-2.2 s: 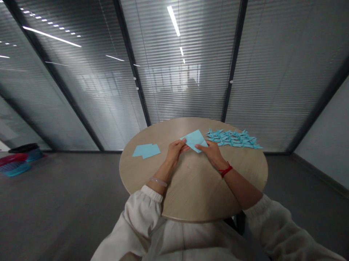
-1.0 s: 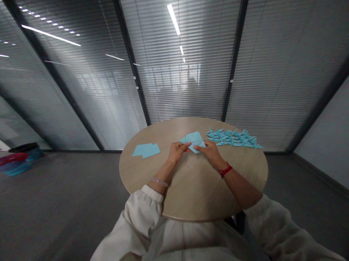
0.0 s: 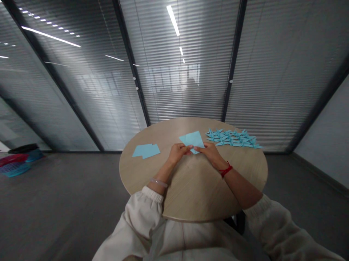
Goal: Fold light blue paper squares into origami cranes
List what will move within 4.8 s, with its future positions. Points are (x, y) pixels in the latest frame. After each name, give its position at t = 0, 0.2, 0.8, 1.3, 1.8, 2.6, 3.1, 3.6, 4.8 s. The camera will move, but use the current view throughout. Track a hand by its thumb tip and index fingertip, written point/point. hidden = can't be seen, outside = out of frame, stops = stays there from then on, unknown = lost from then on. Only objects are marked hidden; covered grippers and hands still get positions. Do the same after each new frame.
partly folded light blue paper: (194, 140) (194, 141) (195, 140) (196, 140) (197, 139) (190, 148) (191, 148) (187, 151) (185, 151)
left hand: (195, 146)/(190, 152) (195, 146)/(190, 152) (195, 147)/(192, 154) (196, 149)/(194, 156) (194, 146)/(191, 154) (188, 140)/(187, 147) (188, 140)/(191, 145) (186, 139)/(188, 143) (183, 137)/(188, 140)
right hand: (194, 148)/(193, 148) (194, 148)/(194, 149) (195, 147)/(194, 148) (195, 147)/(195, 148) (195, 147)/(195, 147) (194, 146)/(195, 148) (197, 143)/(195, 140) (193, 149)/(188, 146) (189, 153)/(184, 150)

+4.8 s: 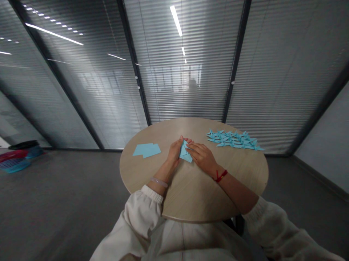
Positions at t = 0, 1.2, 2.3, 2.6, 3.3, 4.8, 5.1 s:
partly folded light blue paper: (185, 152) (189, 154) (190, 154) (189, 155) (190, 157) stops
left hand: (185, 137)/(189, 140) (192, 142)/(192, 140) (187, 138)/(190, 142) (191, 142)/(190, 144) (192, 143)/(192, 145) (193, 144)/(191, 148) (194, 145)/(192, 148)
right hand: (190, 154)/(185, 150) (191, 150)/(192, 155) stops

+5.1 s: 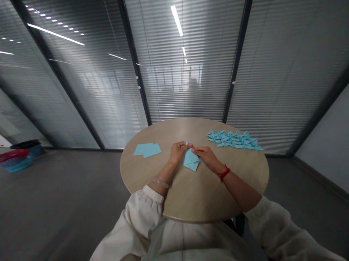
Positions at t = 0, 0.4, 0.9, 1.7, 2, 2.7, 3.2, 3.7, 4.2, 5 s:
partly folded light blue paper: (191, 159) (192, 160) (190, 157) (190, 157) (189, 156) (187, 154) stops
left hand: (194, 145)/(192, 148) (196, 146)/(194, 147) (193, 144)/(192, 146) (192, 144)/(191, 146) (191, 142)/(189, 144) (189, 140)/(186, 141) (193, 145)/(189, 141) (189, 140)/(188, 142) (184, 138)/(185, 141) (180, 136)/(182, 141)

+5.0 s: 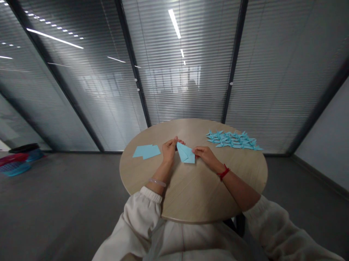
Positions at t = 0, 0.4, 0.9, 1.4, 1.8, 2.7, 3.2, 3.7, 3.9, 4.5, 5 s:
partly folded light blue paper: (186, 154) (189, 153) (197, 151) (197, 147) (195, 148) (189, 146) (189, 144) stops
left hand: (178, 137)/(181, 142) (180, 137)/(183, 142) (193, 150)/(191, 142) (191, 148)/(193, 145) (188, 146)/(190, 145) (193, 150)/(191, 150) (191, 150)/(189, 148) (185, 142)/(185, 146) (184, 143)/(184, 146) (184, 142)/(183, 146) (182, 142)/(188, 143)
right hand: (192, 151)/(192, 155) (195, 149)/(195, 153) (201, 143)/(198, 146) (200, 142)/(199, 139) (200, 145)/(200, 136) (197, 152)/(188, 146) (194, 153)/(187, 151) (192, 153)/(188, 150) (190, 155)/(186, 154) (187, 159)/(186, 159) (193, 151)/(192, 149)

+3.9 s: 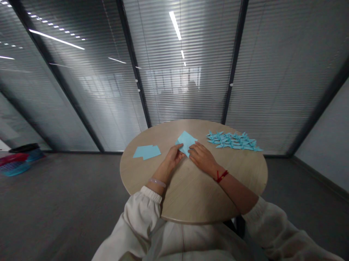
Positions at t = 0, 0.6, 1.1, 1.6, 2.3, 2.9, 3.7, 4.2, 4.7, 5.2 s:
partly folded light blue paper: (187, 142) (187, 144) (188, 143) (189, 142) (191, 144) (195, 141) (197, 138) (196, 139) (196, 140) (193, 141)
left hand: (184, 144)/(184, 147) (184, 143)/(183, 147) (182, 142)/(188, 144) (187, 147)/(188, 146) (192, 152)/(193, 145) (194, 149)/(189, 135) (190, 146)/(190, 146) (193, 150)/(193, 146) (193, 148)/(189, 147) (192, 147)/(180, 132)
right hand: (190, 156)/(186, 154) (187, 159)/(186, 160) (193, 152)/(192, 149) (195, 149)/(193, 146) (197, 146)/(198, 144) (199, 144)/(206, 136) (200, 143)/(200, 139) (197, 145)/(197, 141) (198, 144)/(197, 141) (195, 147)/(196, 143)

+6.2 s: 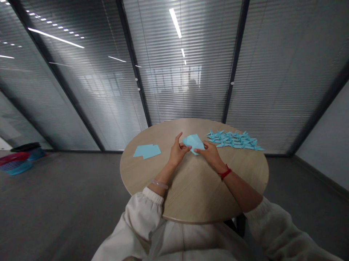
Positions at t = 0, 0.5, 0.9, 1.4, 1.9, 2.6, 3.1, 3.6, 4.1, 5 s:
left hand: (191, 148)/(182, 133) (193, 147)/(186, 135) (194, 146)/(190, 145) (190, 143)/(190, 144) (187, 140)/(187, 143) (185, 141)/(185, 142) (192, 145)/(192, 147) (192, 144)/(191, 148) (194, 146)/(190, 150) (193, 146)/(189, 154)

